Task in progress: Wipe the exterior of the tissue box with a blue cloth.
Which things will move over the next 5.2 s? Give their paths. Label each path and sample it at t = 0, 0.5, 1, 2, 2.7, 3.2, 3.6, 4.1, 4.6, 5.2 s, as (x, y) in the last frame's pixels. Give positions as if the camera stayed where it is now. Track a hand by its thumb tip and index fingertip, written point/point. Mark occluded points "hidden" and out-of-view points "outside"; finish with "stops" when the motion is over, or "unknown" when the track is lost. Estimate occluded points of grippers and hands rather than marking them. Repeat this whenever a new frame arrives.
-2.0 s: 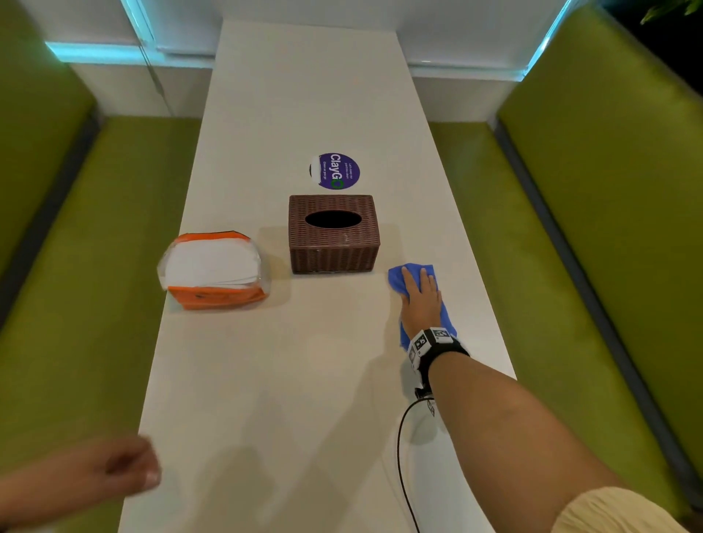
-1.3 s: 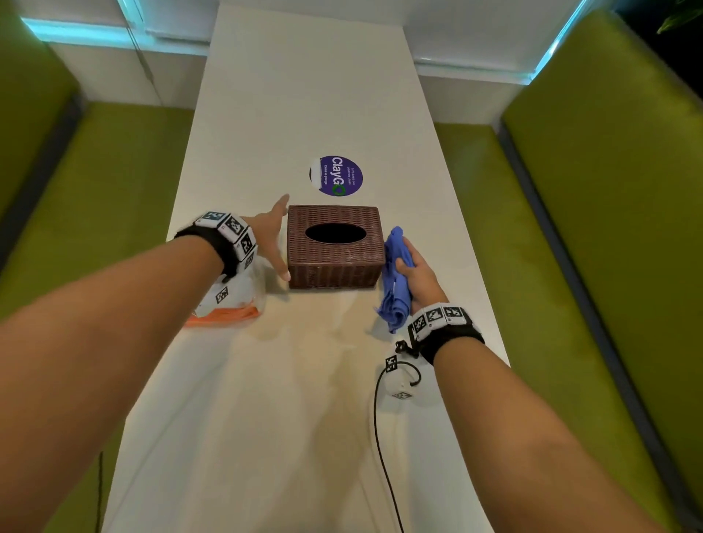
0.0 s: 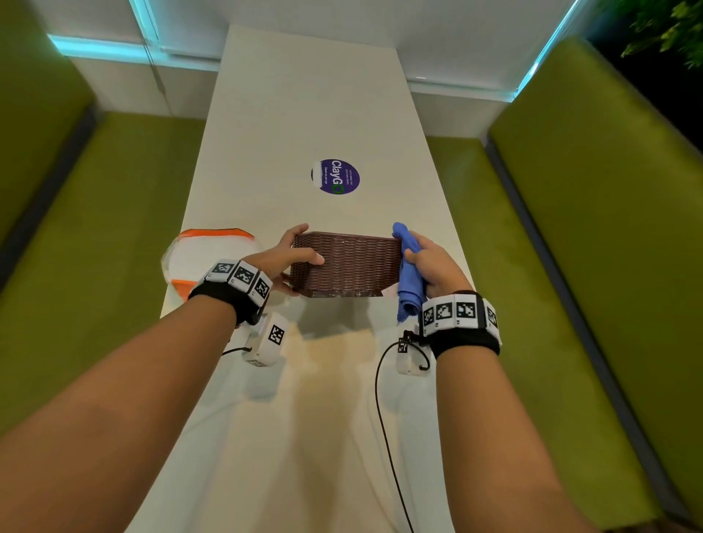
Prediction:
brown woven tissue box: (346, 264) (344, 267) (338, 261) (340, 256) (347, 249) (338, 250) (335, 250) (347, 249) (349, 247) (361, 250)
blue cloth: (409, 271) (338, 266) (366, 261) (387, 250) (356, 243) (383, 244) (375, 251) (354, 240) (362, 244) (383, 250)
left hand: (324, 262)/(314, 229) (323, 265)/(319, 235) (327, 255)/(318, 232) (332, 247)/(320, 236) (333, 236)/(322, 232) (332, 238)/(321, 230) (327, 240)/(319, 227) (334, 226)/(325, 230) (335, 231)/(325, 223) (322, 236)/(331, 251)
right hand: (406, 255)/(395, 236) (330, 240)/(317, 218) (350, 234)/(341, 221) (388, 232)/(405, 226) (347, 229)/(354, 201) (369, 223)/(379, 209) (380, 226)/(382, 215) (340, 223)/(352, 198) (344, 229)/(349, 201) unknown

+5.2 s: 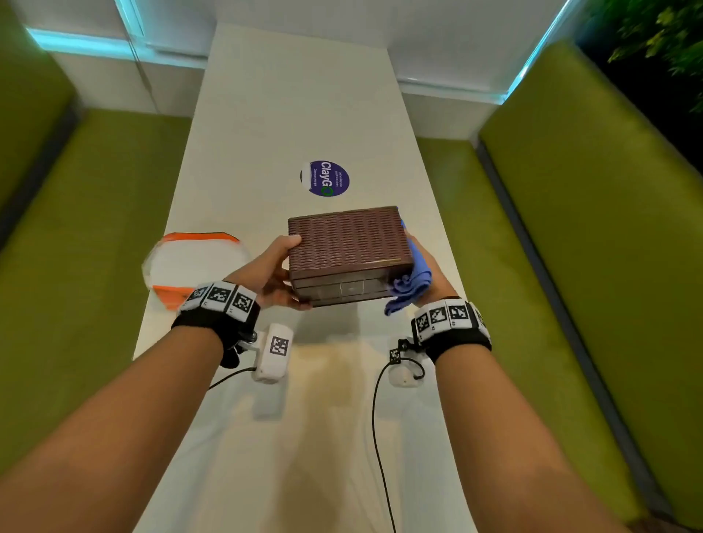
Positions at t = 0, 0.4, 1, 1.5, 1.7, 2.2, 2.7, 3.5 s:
brown woven tissue box: (349, 255) (342, 262) (329, 272) (333, 268) (330, 270) (329, 268) (337, 278) (322, 275)
blue cloth: (371, 255) (386, 260) (345, 253) (356, 253) (354, 258) (349, 254) (361, 255) (351, 269)
flat brown tissue box base panel: (350, 288) (340, 295) (322, 306) (326, 301) (324, 301) (326, 303) (342, 308) (317, 302)
left hand: (308, 241)/(319, 255) (311, 256)/(312, 263) (328, 245)/(310, 258) (330, 241)/(312, 256) (329, 242)/(312, 256) (329, 239)/(316, 257) (305, 251)/(336, 269) (327, 242)/(321, 269)

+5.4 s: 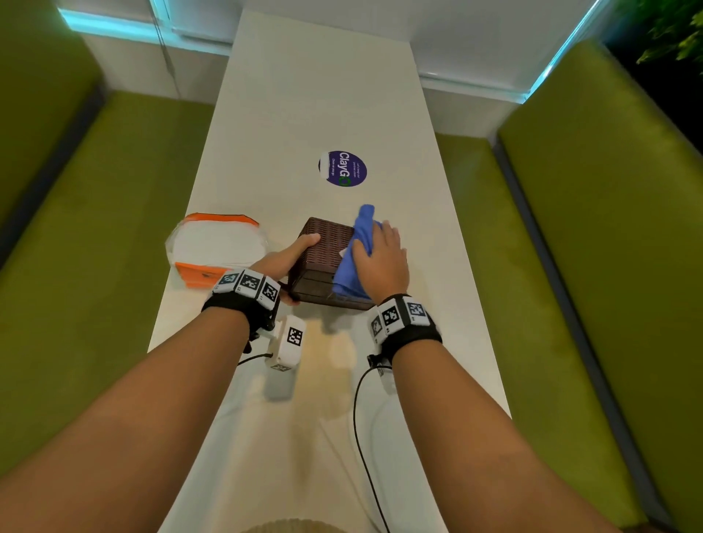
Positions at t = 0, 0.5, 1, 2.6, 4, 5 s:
brown woven tissue box: (334, 264) (344, 261) (348, 259) (338, 255) (350, 274) (336, 268)
blue cloth: (356, 255) (373, 259) (391, 263) (369, 249) (413, 277) (361, 253)
flat brown tissue box base panel: (327, 291) (341, 287) (342, 290) (328, 288) hidden hidden
left hand: (323, 233)/(320, 266) (310, 234)/(318, 266) (327, 242)/(319, 262) (327, 230)/(316, 244) (337, 276)/(329, 246) (334, 294)/(310, 223)

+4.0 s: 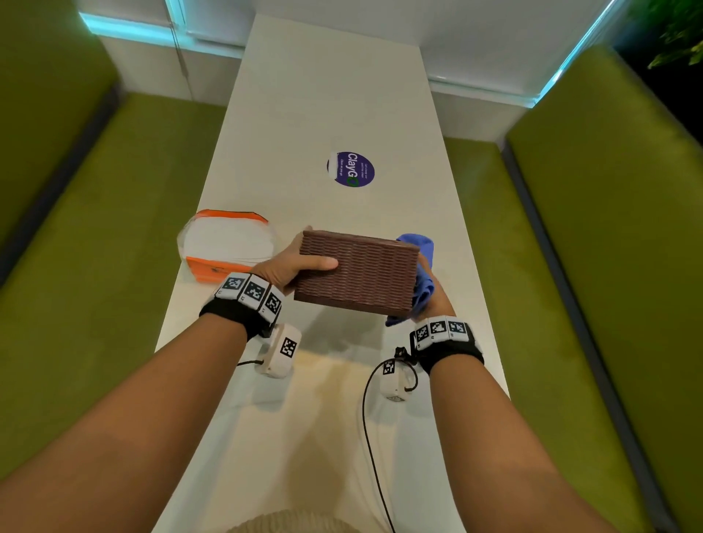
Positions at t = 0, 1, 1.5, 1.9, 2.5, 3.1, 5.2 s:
brown woven tissue box: (356, 271) (343, 265) (343, 261) (344, 275) (343, 272) (345, 276) (361, 295)
blue cloth: (418, 276) (367, 251) (372, 247) (355, 257) (361, 264) (331, 252) (425, 298)
left hand: (344, 272)/(336, 244) (341, 289)/(318, 221) (341, 283)/(324, 226) (338, 283)/(342, 252) (337, 280)/(334, 241) (353, 275)/(338, 238) (301, 352)/(351, 227)
right hand: (390, 295)/(372, 299) (354, 232)/(361, 214) (368, 231)/(373, 223) (336, 237)/(324, 238) (351, 234)/(345, 228) (318, 226)/(315, 220) (418, 284)/(426, 271)

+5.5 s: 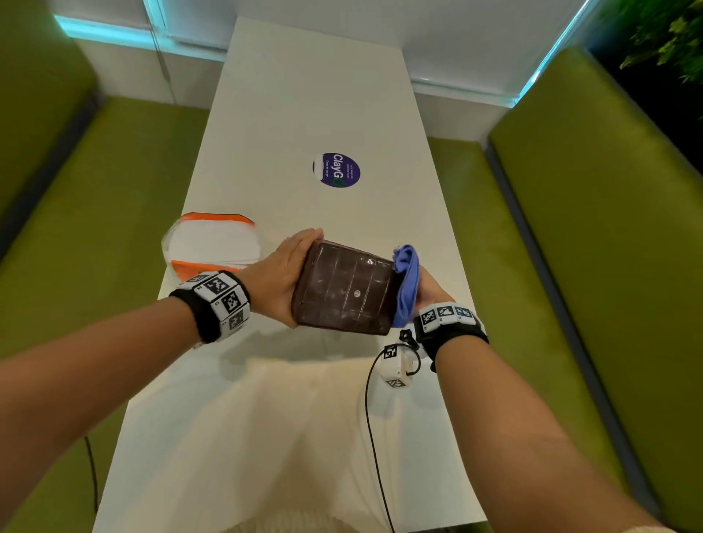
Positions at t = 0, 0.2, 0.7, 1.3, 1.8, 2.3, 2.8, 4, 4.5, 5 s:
brown woven tissue box: (347, 287) (342, 273) (338, 267) (337, 264) (331, 263) (333, 261) (334, 257) (331, 252) stops
blue cloth: (405, 285) (396, 277) (395, 269) (335, 269) (363, 255) (319, 249) (310, 258) (312, 247) (339, 253) (327, 248)
flat brown tissue box base panel: (346, 288) (342, 273) (337, 259) (337, 257) (328, 257) (334, 255) (336, 252) (332, 248) (329, 242) (334, 245)
left hand: (313, 328)/(325, 238) (322, 314)/(326, 237) (320, 303)/(309, 239) (319, 296)/(302, 242) (314, 298)/(301, 240) (316, 293)/(301, 241) (302, 289)/(292, 248) (309, 291)/(295, 234) (308, 281)/(299, 228) (313, 284)/(294, 231)
right hand: (398, 267)/(388, 273) (395, 245)/(387, 255) (394, 263)/(391, 231) (316, 266)/(320, 237) (363, 240)/(376, 219) (299, 234)/(299, 212) (289, 249)/(285, 224) (288, 243)/(282, 217) (337, 251)/(321, 237) (310, 241)/(309, 215)

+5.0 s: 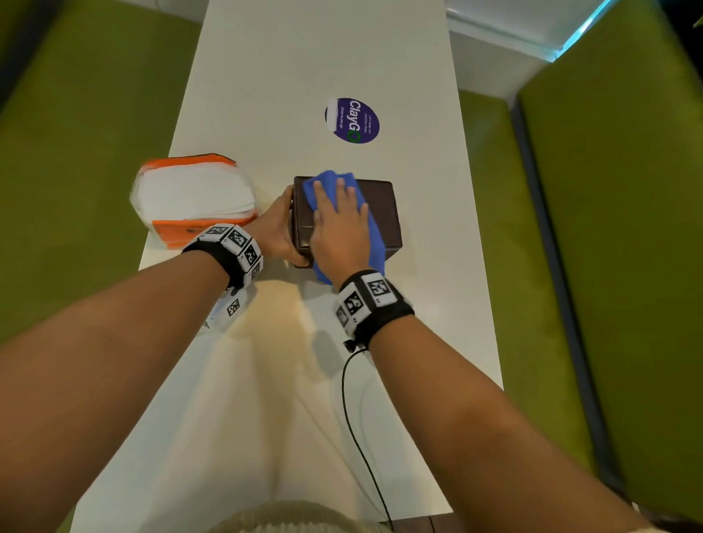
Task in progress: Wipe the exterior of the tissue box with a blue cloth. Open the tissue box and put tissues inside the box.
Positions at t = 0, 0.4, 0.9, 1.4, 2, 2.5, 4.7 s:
brown woven tissue box: (345, 221) (345, 215) (342, 213) (347, 204) (349, 197) (344, 197) (348, 203)
blue cloth: (343, 224) (331, 208) (379, 214) (418, 230) (429, 222) stops
flat brown tissue box base panel: (347, 215) (348, 208) (342, 204) (348, 195) (350, 188) (345, 186) (344, 287)
left hand: (320, 260)/(301, 194) (321, 255)/(312, 186) (317, 251)/(310, 184) (318, 241)/(316, 175) (324, 237)/(316, 169) (310, 232)/(297, 156) unknown
right hand: (321, 211)/(322, 179) (308, 186)/(307, 158) (393, 175)/(400, 166) (416, 209)/(423, 190) (409, 180)/(416, 158) (317, 232)/(297, 146) (379, 283)/(382, 270)

